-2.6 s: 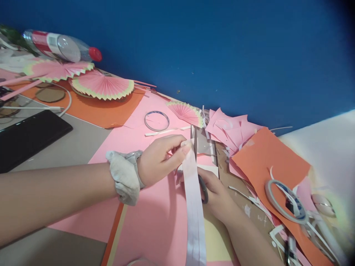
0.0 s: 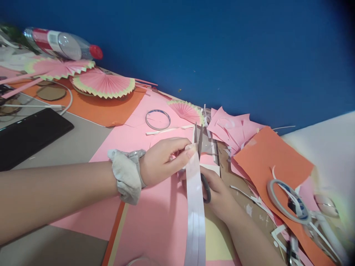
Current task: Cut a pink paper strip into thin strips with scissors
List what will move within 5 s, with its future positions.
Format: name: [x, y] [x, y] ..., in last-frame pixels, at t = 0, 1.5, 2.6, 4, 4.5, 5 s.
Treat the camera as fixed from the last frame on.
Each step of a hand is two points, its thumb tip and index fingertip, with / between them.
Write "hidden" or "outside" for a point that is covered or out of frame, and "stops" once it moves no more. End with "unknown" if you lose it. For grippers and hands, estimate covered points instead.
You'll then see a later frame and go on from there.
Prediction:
pink paper strip: [195, 195] [194, 197] [189, 199] [182, 150] [197, 126] [222, 203]
black-handled scissors: [199, 160] [200, 159] [250, 157] [220, 163] [242, 168] [239, 165]
left hand: [195, 148]/[181, 160] [197, 151]/[183, 163] [197, 163]/[194, 171] [171, 117]/[173, 130] [178, 123]/[182, 126] [199, 169]/[197, 178]
right hand: [186, 179]/[189, 187] [186, 179]/[197, 188] [230, 161]/[213, 153] [191, 174]/[194, 173] [201, 167]/[206, 177] [201, 163]/[206, 173]

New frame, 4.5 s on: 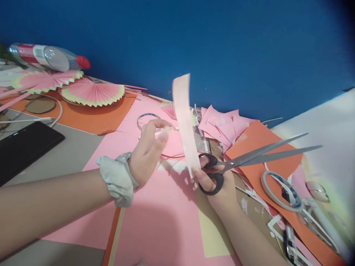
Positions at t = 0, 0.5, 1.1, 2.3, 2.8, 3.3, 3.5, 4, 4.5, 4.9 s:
pink paper strip: [186, 127] [214, 200] [163, 81] [182, 97] [177, 102] [178, 104] [177, 106] [176, 107] [176, 105] [177, 102]
black-handled scissors: [230, 164] [227, 161] [196, 156] [190, 163] stops
left hand: [165, 126]/[171, 128] [189, 169]/[190, 178] [176, 140]/[176, 149] [184, 149]/[178, 160] [185, 151]/[179, 161] [184, 151]/[180, 161] [185, 151]/[179, 161] [185, 151]/[177, 161] stops
right hand: [192, 166]/[198, 176] [192, 163]/[198, 172] [197, 176]/[176, 173] [196, 187]/[177, 185] [198, 189]/[175, 183] [197, 188]/[174, 182] [198, 188]/[175, 184] [197, 190]/[175, 184] [196, 188]/[176, 184] [196, 186]/[178, 185]

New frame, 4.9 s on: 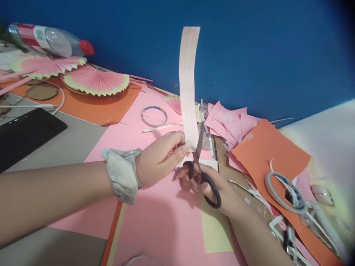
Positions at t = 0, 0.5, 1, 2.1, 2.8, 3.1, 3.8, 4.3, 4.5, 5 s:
pink paper strip: [187, 93] [187, 94] [186, 93] [186, 90] [186, 87] [186, 86] [186, 84] [185, 85] [183, 84] [182, 86]
left hand: [191, 145]/[183, 155] [191, 144]/[181, 155] [190, 143]/[180, 155] [192, 145]/[181, 155] [191, 144]/[181, 155] [190, 144]/[181, 155] [190, 143]/[184, 155] [190, 145]/[185, 155] [185, 136]/[178, 149] [186, 136]/[177, 149]
right hand: [203, 183]/[182, 180] [204, 183]/[183, 181] [204, 184]/[182, 181] [202, 182]/[182, 179] [199, 179]/[184, 180] [198, 179]/[184, 180] [196, 178]/[185, 179] [195, 176]/[184, 179] [193, 176]/[184, 181] [191, 176]/[185, 181]

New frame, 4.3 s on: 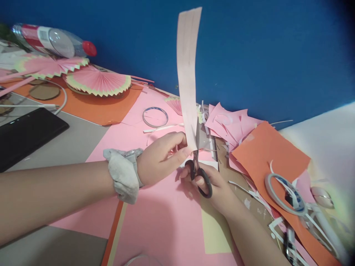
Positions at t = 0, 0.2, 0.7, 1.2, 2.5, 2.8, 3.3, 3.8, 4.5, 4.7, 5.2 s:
left hand: [192, 146]/[186, 156] [186, 137]/[179, 150] stops

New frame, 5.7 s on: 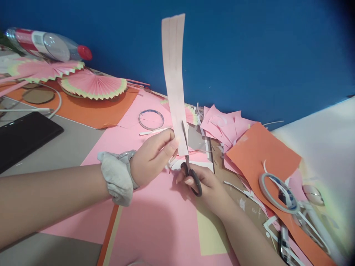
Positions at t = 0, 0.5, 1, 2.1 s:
left hand: [180, 139]/[174, 153] [178, 140]/[174, 151] [179, 139]/[174, 153] [171, 132]/[171, 148]

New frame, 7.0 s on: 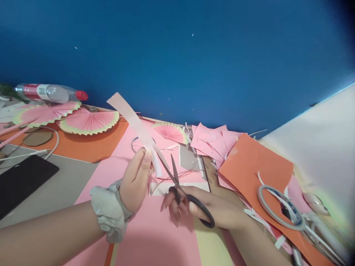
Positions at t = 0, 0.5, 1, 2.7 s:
pink paper strip: [142, 132] [165, 148] [172, 156] [162, 144]
left hand: [149, 153]/[154, 164] [166, 164]/[164, 177] [171, 171]/[167, 187] [163, 164]/[164, 173]
right hand: [190, 203]/[169, 210] [181, 194]/[175, 207] [180, 190]/[179, 202] [186, 200]/[175, 208]

